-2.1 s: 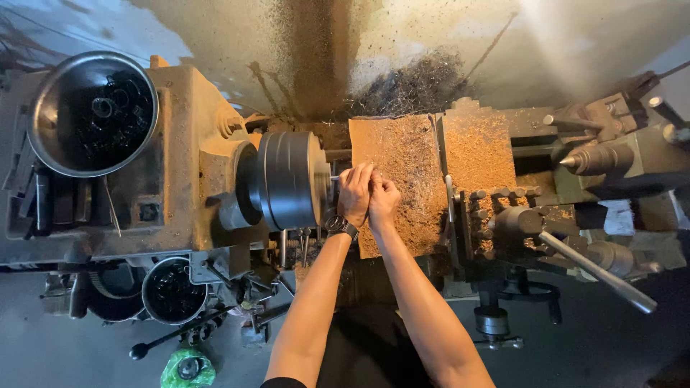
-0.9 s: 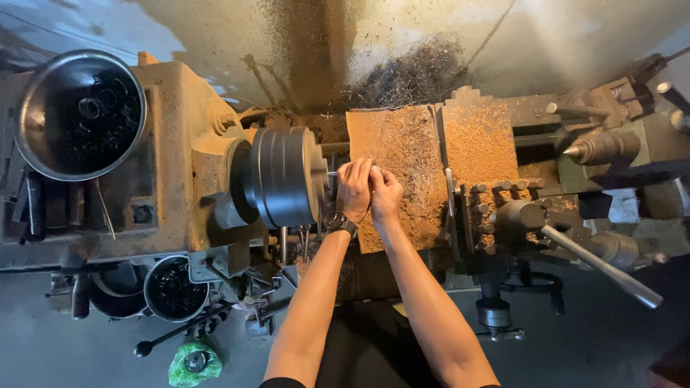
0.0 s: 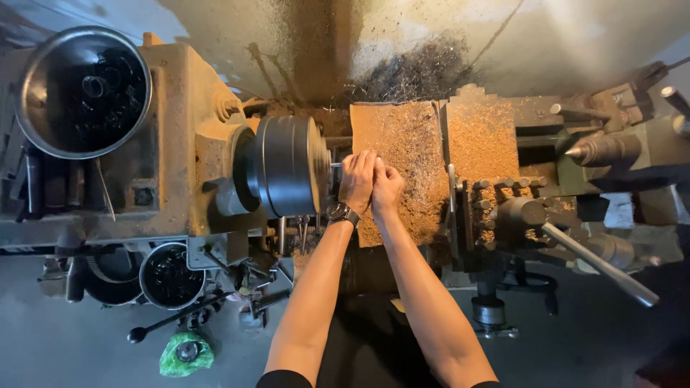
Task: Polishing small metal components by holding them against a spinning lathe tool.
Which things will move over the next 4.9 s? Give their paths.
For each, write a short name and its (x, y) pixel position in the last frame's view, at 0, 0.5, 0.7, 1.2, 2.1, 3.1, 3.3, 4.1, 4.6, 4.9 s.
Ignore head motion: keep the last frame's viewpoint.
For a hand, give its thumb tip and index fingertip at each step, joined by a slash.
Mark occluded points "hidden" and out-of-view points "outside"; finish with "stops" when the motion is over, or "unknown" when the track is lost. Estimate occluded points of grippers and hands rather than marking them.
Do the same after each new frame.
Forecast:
small slotted metal ring: (394, 194) (408, 222) (407, 226) (402, 228) hidden (379, 164) stops
left hand: (374, 164)/(374, 154) (388, 248)/(389, 236) (387, 243)/(390, 234) (384, 238)/(389, 231) (376, 170)/(373, 152) stops
right hand: (380, 160)/(372, 165) (400, 226)/(414, 207) (400, 233)/(417, 213) (398, 236)/(411, 215) (380, 164)/(380, 153) (378, 163)/(373, 163) stops

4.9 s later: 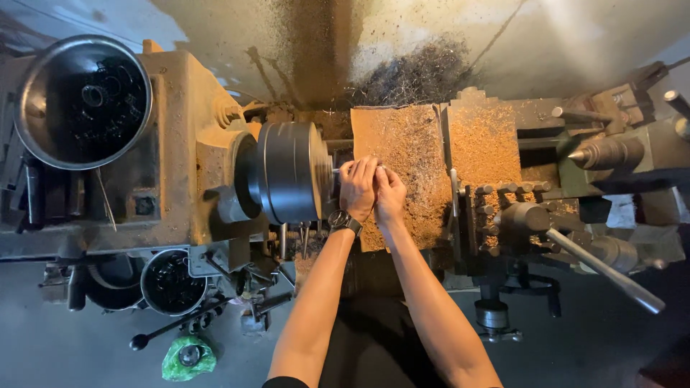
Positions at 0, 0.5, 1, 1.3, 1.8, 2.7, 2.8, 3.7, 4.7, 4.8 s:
small slotted metal ring: (379, 166) (379, 165) (380, 166) (381, 167) (389, 184) (412, 230) (405, 234) hidden hidden hidden
left hand: (376, 171)/(377, 160) (376, 169)/(375, 158) (376, 170)/(374, 158) (375, 169)/(375, 158) (377, 169)/(376, 157) (401, 240)/(402, 227) (398, 248)/(400, 234) outside (174, 271)/(171, 274) (168, 274)/(165, 276)
right hand: (382, 168)/(375, 169) (382, 168)/(375, 166) (380, 167)/(374, 168) (382, 168)/(374, 166) (382, 167)/(374, 164) (405, 240)/(421, 218) (399, 246)/(413, 224) (277, 309)/(273, 296) (287, 319)/(280, 305) (282, 318)/(275, 304)

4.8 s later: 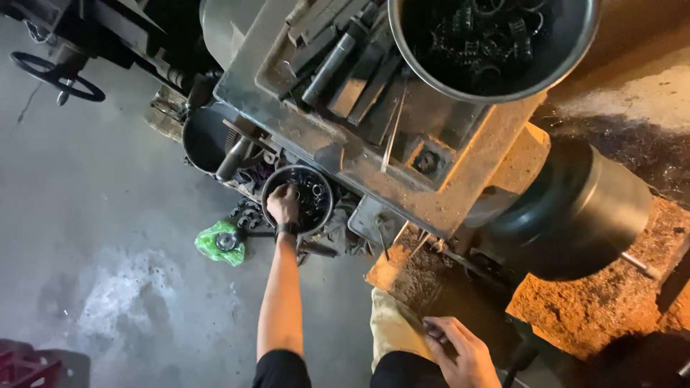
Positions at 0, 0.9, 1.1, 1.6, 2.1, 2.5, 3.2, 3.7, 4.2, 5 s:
small slotted metal ring: hidden (613, 361) (621, 329) (637, 264) hidden hidden hidden hidden (650, 267) (651, 267)
left hand: (293, 187)/(287, 186) outside/(658, 373) (657, 343)/outside (637, 269)/(666, 261) (664, 277)/(676, 264) (660, 270)/(671, 260) (653, 268)/(673, 257) (649, 265)/(662, 255) (656, 272)/(668, 261) (658, 272)/(669, 261)
right hand: (429, 340)/(429, 320) (594, 359)/(589, 338) (665, 322)/(657, 307) (627, 263)/(619, 251) (638, 262)/(626, 251) (648, 264)/(629, 252) (633, 256)/(610, 250) (640, 259)/(618, 253) (642, 265)/(633, 252) (645, 267)/(632, 253)

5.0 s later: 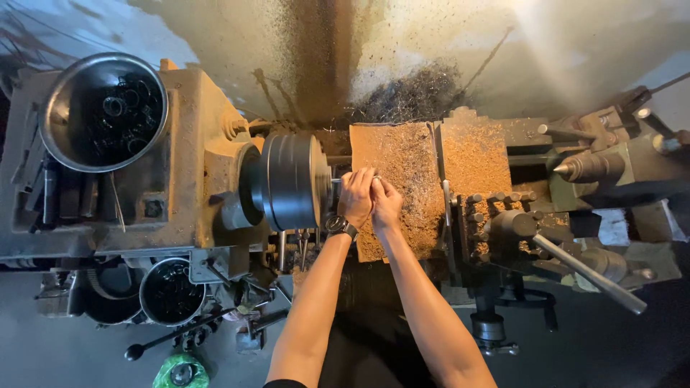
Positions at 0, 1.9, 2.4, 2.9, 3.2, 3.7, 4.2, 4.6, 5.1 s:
left hand: (373, 178)/(374, 168) (355, 315)/(351, 307) (349, 330)/(344, 320) (431, 311)/(422, 301) (435, 317)/(425, 305) (377, 195)/(370, 169) (374, 180)/(374, 170) stops
right hand: (377, 178)/(371, 175) outside unknown

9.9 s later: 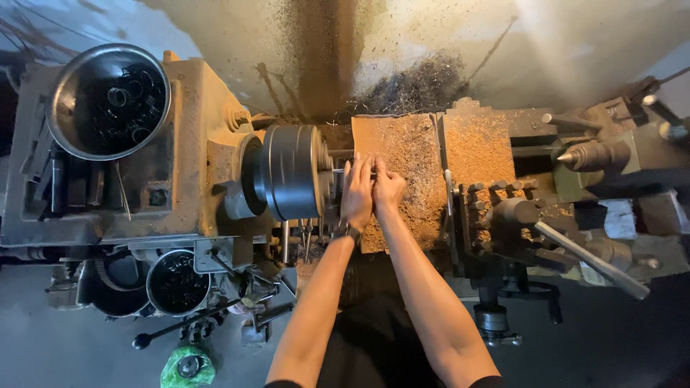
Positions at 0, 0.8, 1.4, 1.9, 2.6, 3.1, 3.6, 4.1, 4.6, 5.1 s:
small slotted metal ring: (373, 170) (391, 219) hidden hidden hidden hidden hidden hidden hidden hidden
small slotted metal ring: hidden hidden hidden hidden hidden (241, 304) (379, 225) (379, 169) stops
left hand: (372, 177)/(371, 160) (375, 221)/(390, 223) (257, 206)/(261, 202) outside (176, 278)/(173, 283) (239, 312)/(240, 310) (372, 231)/(377, 235) (374, 177)/(374, 153) (376, 165)/(376, 156) (375, 167)/(375, 156)
right hand: (381, 161)/(375, 176) (387, 224)/(400, 206) (372, 245)/(376, 219) (280, 283)/(277, 274) (260, 320)/(256, 309) (262, 284)/(251, 267) (383, 236)/(382, 221) (381, 171)/(378, 168) (378, 167)/(374, 169) (379, 168)/(373, 171)

